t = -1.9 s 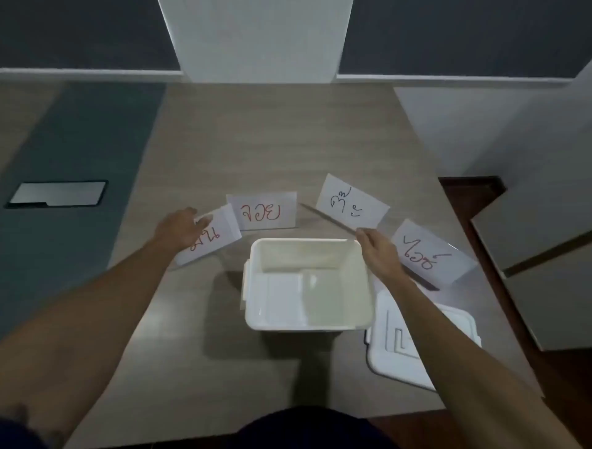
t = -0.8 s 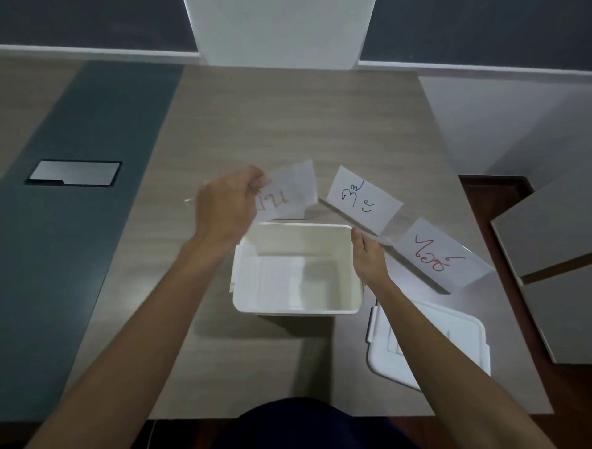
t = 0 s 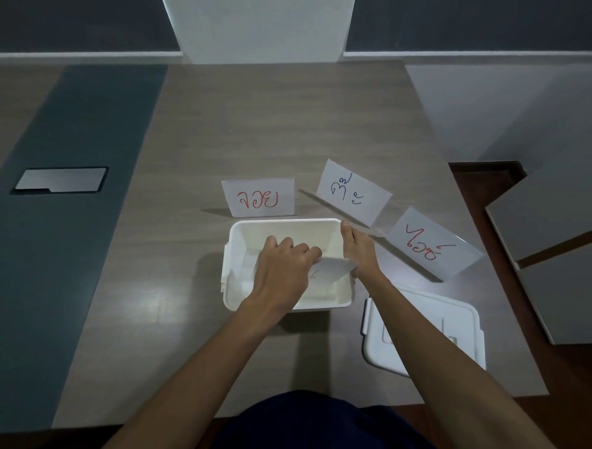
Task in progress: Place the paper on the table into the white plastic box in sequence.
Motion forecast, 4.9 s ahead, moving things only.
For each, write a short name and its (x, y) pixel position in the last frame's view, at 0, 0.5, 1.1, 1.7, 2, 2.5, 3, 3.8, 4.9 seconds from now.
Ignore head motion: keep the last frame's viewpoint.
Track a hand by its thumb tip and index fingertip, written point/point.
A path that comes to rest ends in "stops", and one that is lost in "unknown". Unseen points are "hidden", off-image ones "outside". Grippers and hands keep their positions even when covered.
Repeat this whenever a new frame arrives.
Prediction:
paper name card with red writing (มิน): (311, 271) (293, 302) hidden hidden hidden hidden hidden hidden hidden
paper name card with red writing (จอย): (259, 198) (259, 198) (259, 195) (269, 182) (289, 232) (292, 300) hidden hidden hidden
paper name card with blue writing: (352, 193) (352, 193) (352, 193) (352, 193) (352, 193) (352, 193) (352, 193) (327, 160) (295, 282)
left hand: (305, 261)/(312, 257) (307, 293)/(300, 301) (277, 200)/(274, 193) (262, 172)/(267, 168) (280, 219)/(288, 212) (296, 285)/(287, 306) (240, 250)/(228, 227) (237, 240)/(235, 218) (238, 238)/(237, 218)
right hand: (344, 221)/(332, 240) (345, 222)/(346, 246) (344, 222)/(348, 245) (345, 222)/(335, 239) (345, 222)/(335, 239) (344, 222)/(339, 247) (347, 203)/(347, 204) (349, 162)/(346, 154) (288, 264)/(295, 276)

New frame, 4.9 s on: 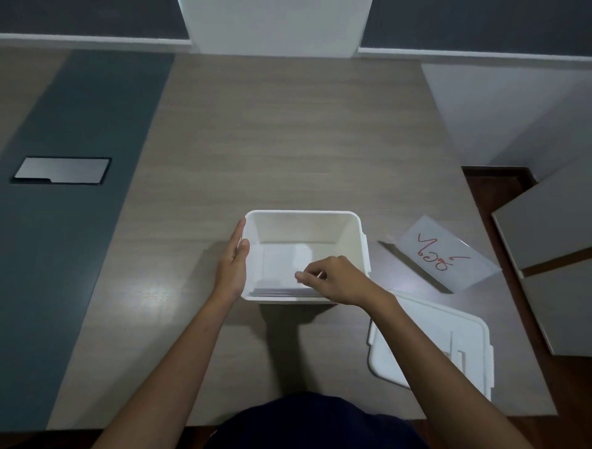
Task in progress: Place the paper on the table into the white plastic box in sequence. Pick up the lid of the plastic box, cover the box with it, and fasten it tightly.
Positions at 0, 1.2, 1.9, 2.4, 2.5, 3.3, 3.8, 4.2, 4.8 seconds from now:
paper name card with red writing (ไอซ์): (444, 255) (379, 191) (321, 281) hidden hidden hidden hidden hidden hidden
white plastic lid with handle: (431, 346) (431, 346) (431, 346) (431, 346) (431, 346) (434, 352) (494, 328) (414, 254) (326, 234)
left hand: (246, 242)/(245, 220) (279, 229)/(277, 210) (276, 231)/(277, 210) (290, 214)/(277, 196) (311, 213)/(294, 191) (401, 332)/(370, 313) (462, 309)/(439, 273) (382, 238)/(347, 208) (293, 224)/(265, 215)
right hand: (298, 272)/(304, 284) (396, 197)/(401, 188) (310, 271)/(316, 279) (354, 243)/(351, 239) (379, 244)/(377, 237) (480, 357)/(500, 354) (544, 339)/(551, 343) (471, 254)/(485, 251) (369, 225)/(386, 220)

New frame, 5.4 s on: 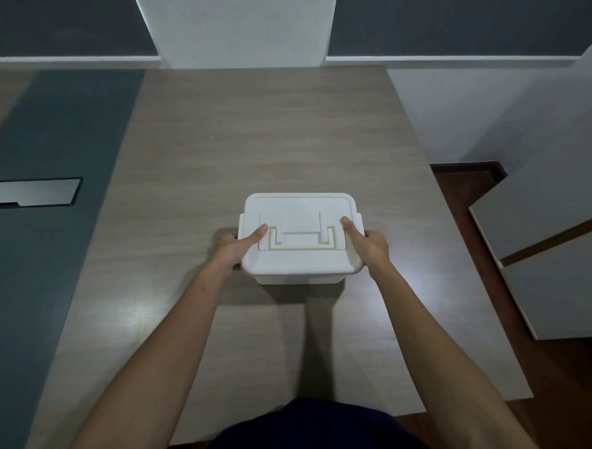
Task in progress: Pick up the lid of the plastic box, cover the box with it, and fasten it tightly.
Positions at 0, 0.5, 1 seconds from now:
white plastic box: (301, 245) (298, 241) (289, 219)
white plastic lid with handle: (301, 233) (297, 231) (289, 208)
left hand: (266, 227)/(257, 239) (257, 224)/(239, 220) (252, 201)/(237, 203)
right hand: (344, 218)/(351, 243) (347, 216)/(357, 222) (335, 194)/(347, 199)

